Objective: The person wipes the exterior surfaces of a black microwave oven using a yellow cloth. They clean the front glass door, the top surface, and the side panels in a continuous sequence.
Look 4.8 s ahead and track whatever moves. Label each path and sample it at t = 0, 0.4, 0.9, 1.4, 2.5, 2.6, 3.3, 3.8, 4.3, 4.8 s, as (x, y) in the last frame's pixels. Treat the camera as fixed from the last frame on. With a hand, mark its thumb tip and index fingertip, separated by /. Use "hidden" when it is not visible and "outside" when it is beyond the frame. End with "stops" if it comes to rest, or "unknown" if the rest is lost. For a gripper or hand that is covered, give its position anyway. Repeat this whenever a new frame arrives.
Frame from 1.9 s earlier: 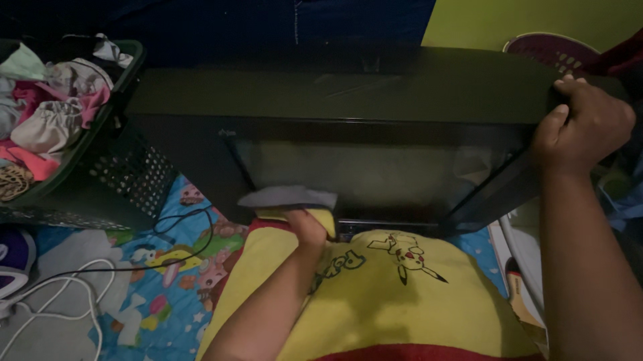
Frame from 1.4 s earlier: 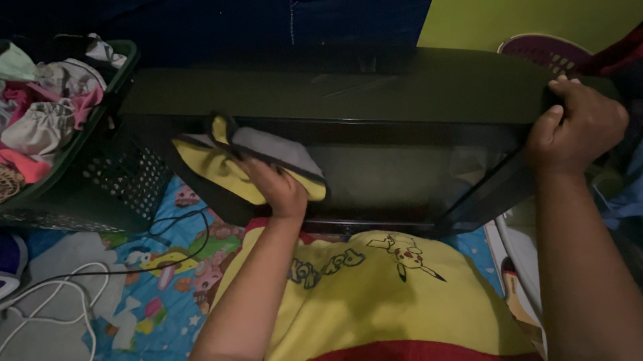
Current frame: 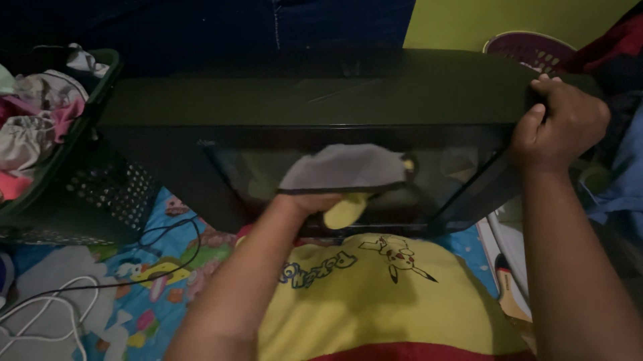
yellow and gray cleaning cloth: (347, 180) (377, 196) (315, 194) (388, 187) (351, 183) (375, 181) (374, 217) (306, 202) (384, 202) (319, 215)
left hand: (378, 177)/(385, 167) (398, 206)/(409, 184) (335, 193)/(339, 186) (413, 197)/(421, 185) (357, 197)/(381, 182) (380, 203)/(408, 182) (387, 228)/(393, 224) (308, 231)/(331, 206) (399, 209)/(409, 205) (336, 223)/(341, 222)

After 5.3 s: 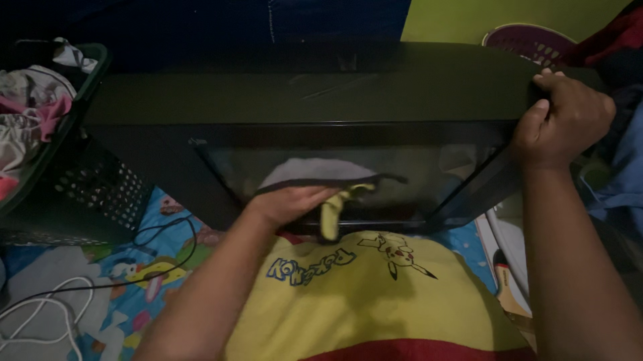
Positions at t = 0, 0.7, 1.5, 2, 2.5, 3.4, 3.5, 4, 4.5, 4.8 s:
yellow and gray cleaning cloth: (321, 186) (305, 214) (334, 185) (289, 217) (278, 216) (428, 194) (423, 189) (386, 139) (237, 129) (173, 113)
left hand: (329, 188)/(342, 186) (316, 227)/(331, 224) (350, 187)/(361, 182) (310, 225)/(318, 230) (297, 229)/(304, 231) (450, 208)/(458, 206) (444, 202)/(454, 197) (393, 137)/(420, 116) (221, 111)/(214, 85) (155, 92)/(150, 73)

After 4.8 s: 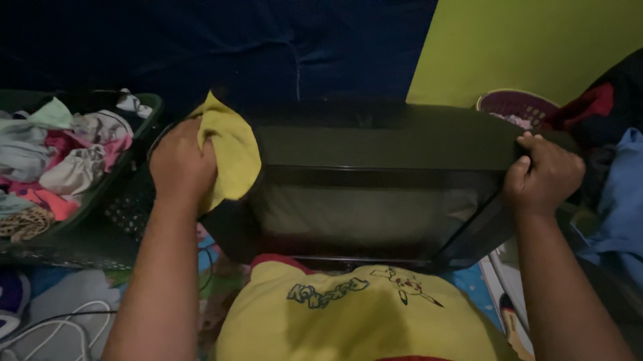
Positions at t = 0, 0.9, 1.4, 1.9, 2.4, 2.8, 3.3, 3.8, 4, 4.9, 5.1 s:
yellow and gray cleaning cloth: (216, 152) (339, 145) (275, 164) (230, 135) (351, 144) (328, 166) (224, 148) (322, 136) (343, 148) (223, 157) (239, 145)
left hand: (205, 136)/(202, 121) (334, 134)/(335, 117) (267, 152)/(269, 128) (222, 120)/(220, 123) (355, 129)/(351, 115) (324, 154)/(330, 132) (222, 133)/(216, 116) (323, 122)/(323, 111) (347, 137)/(348, 120) (223, 141)/(221, 122) (240, 125)/(233, 116)

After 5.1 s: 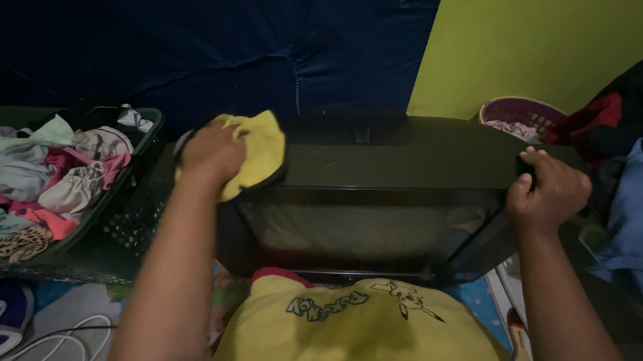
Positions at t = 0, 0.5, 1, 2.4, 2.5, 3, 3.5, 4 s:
yellow and gray cleaning cloth: (239, 155) (358, 151) (430, 169) (472, 140) (493, 145) (510, 163) (377, 166) (442, 137)
left hand: (241, 136)/(233, 127) (358, 136)/(358, 127) (430, 156)/(421, 132) (313, 149)/(303, 135) stops
right hand: (528, 179)/(525, 165) (527, 180)/(528, 165) (532, 171)/(529, 159) (455, 133)/(461, 118) (478, 137)/(484, 124) (493, 159)/(501, 133) (354, 173)/(358, 149) (432, 130)/(445, 116)

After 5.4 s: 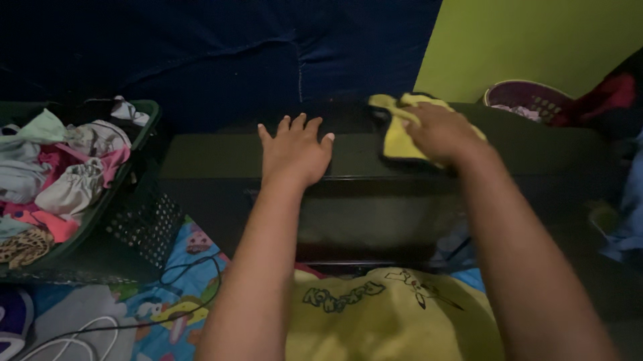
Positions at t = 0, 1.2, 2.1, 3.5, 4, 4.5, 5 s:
yellow and gray cleaning cloth: (422, 130) (402, 161) (516, 128) (303, 118) (390, 120) (518, 126) (562, 151)
left hand: (329, 134)/(316, 118) (328, 135)/(316, 120) (329, 135)/(317, 119) (327, 118)/(306, 98) (326, 117)/(304, 102) (325, 118)/(305, 108) (325, 133)/(310, 119)
right hand: (405, 121)/(407, 112) (387, 172)/(387, 141) (504, 119)/(512, 111) (292, 138)/(290, 126) (382, 116)/(385, 103) (507, 116)/(513, 109) (554, 148)/(560, 128)

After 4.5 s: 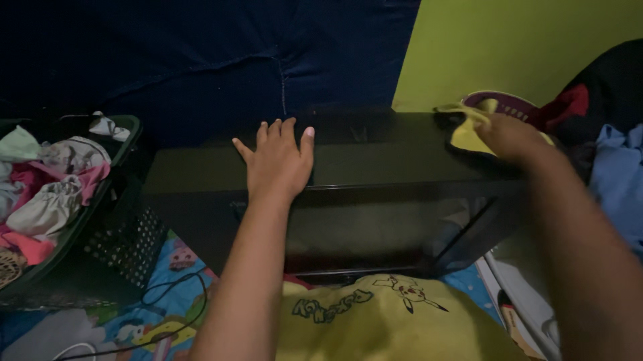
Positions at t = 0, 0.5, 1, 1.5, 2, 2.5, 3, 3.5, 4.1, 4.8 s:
yellow and gray cleaning cloth: (488, 134) (527, 157) (452, 162) (373, 168) (407, 173) (525, 167) (517, 163) (418, 166) (392, 173) (544, 163)
left hand: (307, 130)/(288, 121) (309, 144)/(294, 132) (308, 145)/(295, 132) (300, 145)/(294, 133) stops
right hand: (477, 125)/(483, 119) (521, 154)/(524, 135) (442, 167)/(449, 145) (357, 178)/(359, 154) (397, 191)/(404, 164) (525, 168)/(533, 162) (510, 158)/(523, 149) (399, 168)/(409, 148) (380, 188)/(385, 162) (537, 168)/(544, 154)

